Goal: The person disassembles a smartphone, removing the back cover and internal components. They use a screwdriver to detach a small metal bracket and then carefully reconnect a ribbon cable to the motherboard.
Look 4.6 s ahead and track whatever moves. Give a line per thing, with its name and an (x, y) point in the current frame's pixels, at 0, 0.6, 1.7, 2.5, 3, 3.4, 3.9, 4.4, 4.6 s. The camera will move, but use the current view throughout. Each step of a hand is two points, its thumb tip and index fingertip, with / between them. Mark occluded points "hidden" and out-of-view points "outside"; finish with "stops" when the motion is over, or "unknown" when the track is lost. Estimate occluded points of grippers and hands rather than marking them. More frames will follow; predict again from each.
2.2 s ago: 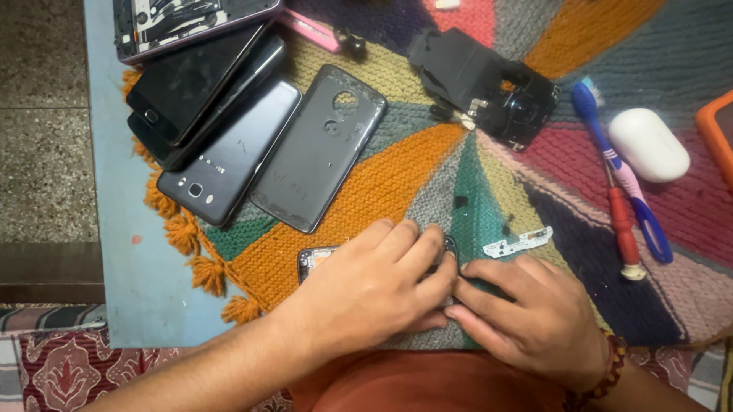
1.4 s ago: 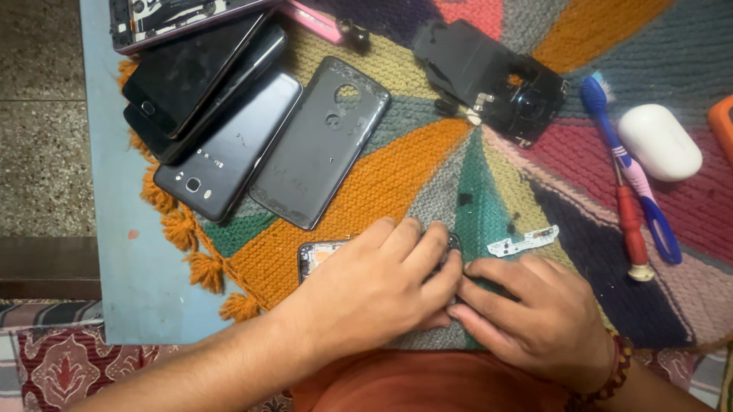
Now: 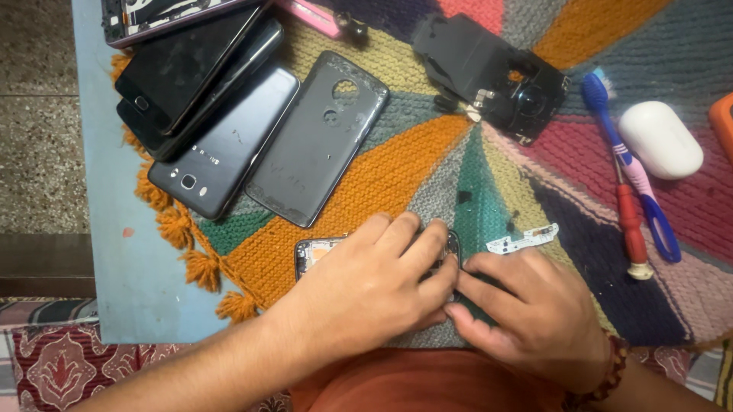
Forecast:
left hand: (441, 311)/(448, 256) (444, 311)/(447, 251) (427, 300)/(445, 252) (422, 311)/(444, 261) (422, 302)/(439, 257) (423, 297)/(440, 255) (423, 298)/(443, 253) (423, 297)/(442, 254) (433, 305)/(457, 240)

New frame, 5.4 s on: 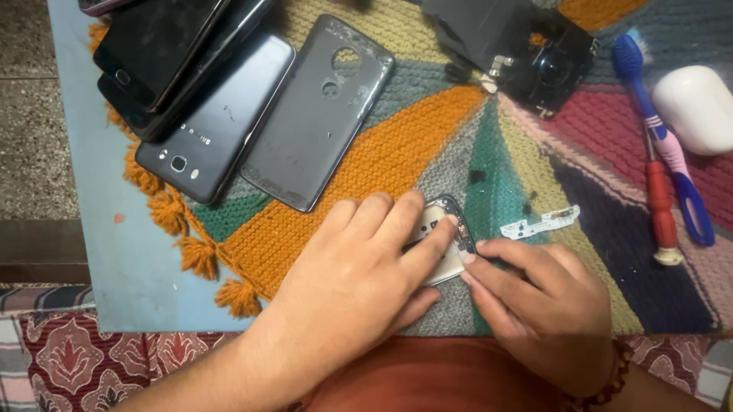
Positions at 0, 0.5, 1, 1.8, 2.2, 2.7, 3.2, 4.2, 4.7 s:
opened smartphone chassis with exposed internals: (392, 265) (403, 282) (420, 294) stops
left hand: (433, 298)/(449, 222) (443, 307)/(445, 229) (434, 288)/(444, 231) (420, 288)/(447, 231) (416, 289)/(447, 229) (416, 295)/(443, 226) (415, 277)/(442, 226) (421, 271)/(447, 234) (420, 283)/(438, 245)
right hand: (472, 283)/(469, 260) (481, 277)/(469, 252) (483, 268)/(473, 243) (482, 269)/(475, 244) (482, 270)/(472, 240) (479, 273)/(467, 236) (477, 274)/(463, 236) (478, 274)/(460, 234) (479, 271)/(466, 237)

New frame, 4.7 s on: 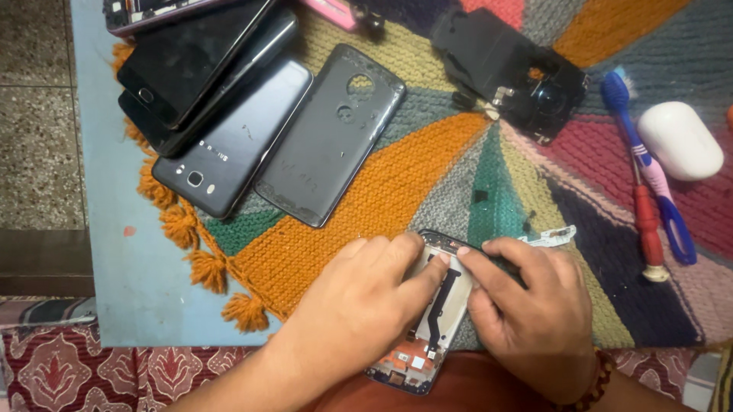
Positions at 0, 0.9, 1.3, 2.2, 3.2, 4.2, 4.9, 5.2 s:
opened smartphone chassis with exposed internals: (424, 310) (425, 309) (427, 310) (428, 310) (429, 310) (474, 356) (445, 325) (449, 323)
left hand: (424, 297)/(441, 261) (421, 302)/(445, 259) (420, 300)/(445, 261) (418, 291)/(443, 248) (424, 267)/(435, 227) (461, 363)/(449, 341) (456, 286)/(448, 272) (460, 274)/(454, 259)
right hand: (478, 286)/(466, 253) (471, 268)/(472, 246) (493, 280)/(469, 249) (480, 257)/(482, 244) (475, 266)/(484, 252) (488, 373)/(498, 368) (496, 302)/(499, 272) (485, 285)/(478, 262)

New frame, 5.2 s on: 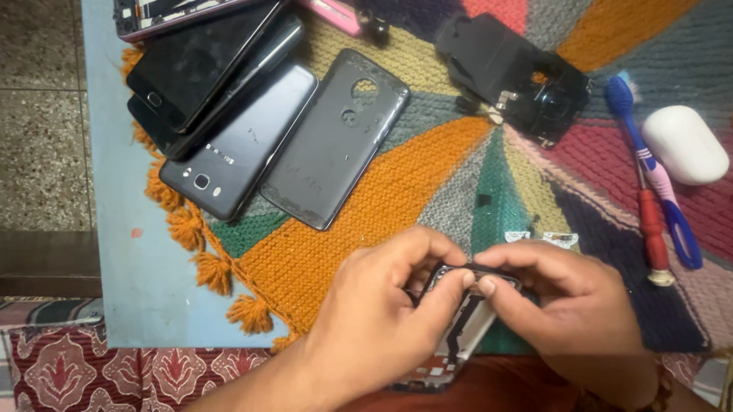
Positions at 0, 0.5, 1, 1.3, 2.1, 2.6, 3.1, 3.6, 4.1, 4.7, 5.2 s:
opened smartphone chassis with exposed internals: (452, 326) (466, 337) (467, 330) (479, 326) (480, 322) (480, 321) (483, 322) (481, 321) (483, 319) stops
left hand: (463, 277)/(458, 262) (455, 283)/(464, 262) (459, 287)/(467, 264) (468, 297)/(474, 275) (477, 307)/(480, 284) (481, 311)/(481, 289) (482, 314)/(483, 292) (480, 310)/(482, 290) (480, 310)/(482, 286) (486, 313)/(486, 288) (482, 309)/(483, 288)
right hand: (489, 289)/(481, 265) (487, 282)/(481, 260) (495, 307)/(489, 265) (494, 302)/(496, 267) (497, 310)/(500, 282) (495, 311)/(502, 288) (499, 313)/(502, 289) (500, 314)/(501, 289) (510, 321)/(511, 276) (512, 317)/(512, 284) (505, 323)/(509, 279)

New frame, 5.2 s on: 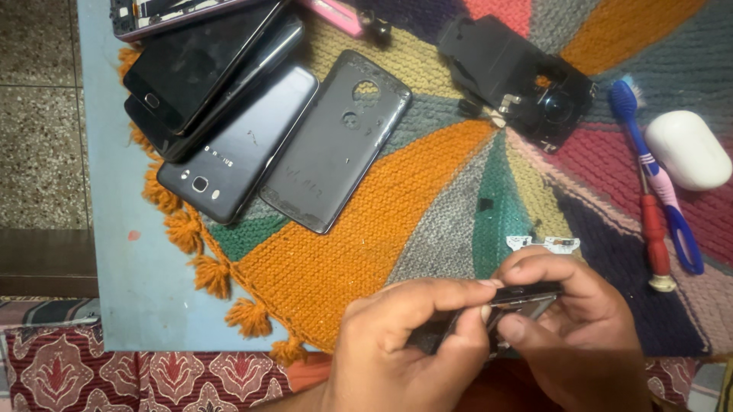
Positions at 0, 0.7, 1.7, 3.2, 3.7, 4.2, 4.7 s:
opened smartphone chassis with exposed internals: (487, 322) (496, 333) (494, 328) (486, 324) (491, 330) (499, 334) (506, 337)
left hand: (483, 314)/(484, 292) (489, 336)/(490, 313) (492, 328)/(492, 301) (477, 317)/(484, 290) (489, 322)/(487, 298) (493, 330)/(495, 312) (499, 332)/(496, 324)
right hand: (505, 326)/(509, 282) (512, 332)/(521, 293) (508, 324)/(515, 295) (493, 316)/(516, 307) (501, 325)/(529, 316) (527, 333)/(535, 308) (526, 337)/(544, 325)

